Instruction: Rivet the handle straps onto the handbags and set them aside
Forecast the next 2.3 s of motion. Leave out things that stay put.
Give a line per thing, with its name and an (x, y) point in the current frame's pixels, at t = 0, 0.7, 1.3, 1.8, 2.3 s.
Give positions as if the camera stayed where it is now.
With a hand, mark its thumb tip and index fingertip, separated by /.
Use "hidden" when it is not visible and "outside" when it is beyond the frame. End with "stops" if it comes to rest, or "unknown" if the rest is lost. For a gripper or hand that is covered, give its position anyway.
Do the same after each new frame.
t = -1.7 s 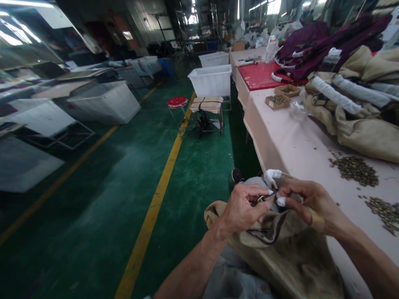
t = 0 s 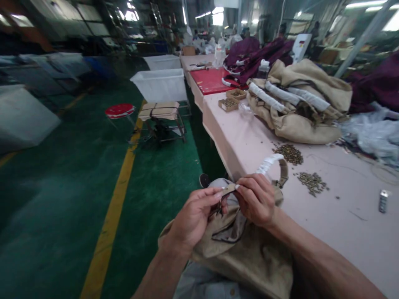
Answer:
beige handbag with white-wrapped handle: (240, 245) (243, 237) (243, 249) (242, 254) (243, 255)
left hand: (226, 196)/(231, 201) (232, 197)/(228, 197) (241, 210)/(238, 207) (244, 209)/(242, 206) (244, 212)/(243, 209)
right hand: (240, 194)/(235, 195) (287, 184)/(286, 186) (287, 193)/(292, 194) (259, 212)/(258, 209) (254, 211)/(252, 210)

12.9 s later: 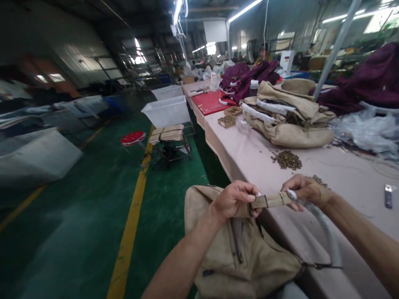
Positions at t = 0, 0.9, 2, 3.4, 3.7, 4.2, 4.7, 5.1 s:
beige handbag with white-wrapped handle: (234, 249) (236, 221) (213, 212) (224, 226) (227, 227) (230, 237) stops
left hand: (254, 199)/(259, 200) (270, 202)/(268, 205) (256, 204)/(254, 205) (258, 202)/(258, 204) (258, 202)/(259, 204) (261, 204)/(263, 206) (262, 204)/(265, 204) (263, 207)/(266, 204)
right hand: (295, 197)/(287, 203) (287, 203)/(281, 202) (284, 165)/(275, 161) (296, 176)/(294, 180) (295, 178)/(298, 183) (294, 183)/(295, 182) (273, 207)/(268, 205) (272, 205)/(272, 207)

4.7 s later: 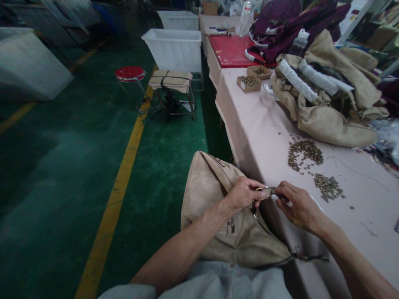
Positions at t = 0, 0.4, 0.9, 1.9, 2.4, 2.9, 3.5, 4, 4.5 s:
beige handbag with white-wrapped handle: (226, 218) (226, 217) (227, 217) (230, 213) (226, 206) (227, 212) (226, 216) (226, 211) (226, 211)
left hand: (272, 196)/(271, 195) (272, 199)/(273, 195) (271, 203)/(274, 197) (287, 206)/(283, 208) (278, 209)/(276, 206) (274, 214)/(272, 209) (275, 214)/(275, 210) (273, 214)/(274, 214) (273, 213)/(274, 210)
right hand: (279, 200)/(275, 197) (280, 199)/(279, 201) (281, 200)/(278, 192) (292, 222)/(286, 217) (336, 202)/(334, 199) (329, 200)/(331, 202) (298, 213)/(295, 211) (286, 211)/(282, 212) (286, 211)/(284, 210)

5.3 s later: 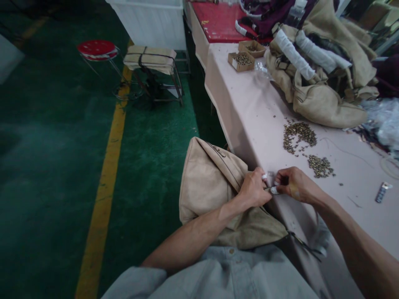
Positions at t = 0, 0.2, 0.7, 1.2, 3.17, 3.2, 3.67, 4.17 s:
beige handbag with white-wrapped handle: (221, 199) (222, 199) (221, 206) (219, 214) (247, 204) (245, 203) (240, 194) (238, 200)
left hand: (270, 196)/(267, 183) (272, 197)/(268, 183) (273, 190)/(265, 187) (238, 153)/(238, 155) (283, 183)/(272, 185) (283, 182)/(272, 184) (274, 176)/(266, 180) (270, 180)/(266, 178)
right hand: (280, 189)/(280, 188) (280, 189)/(280, 188) (306, 200)/(302, 188) (297, 214)/(293, 217) (280, 179)/(273, 179) (283, 174)/(276, 174) (300, 154)/(296, 157) (299, 158)/(298, 159)

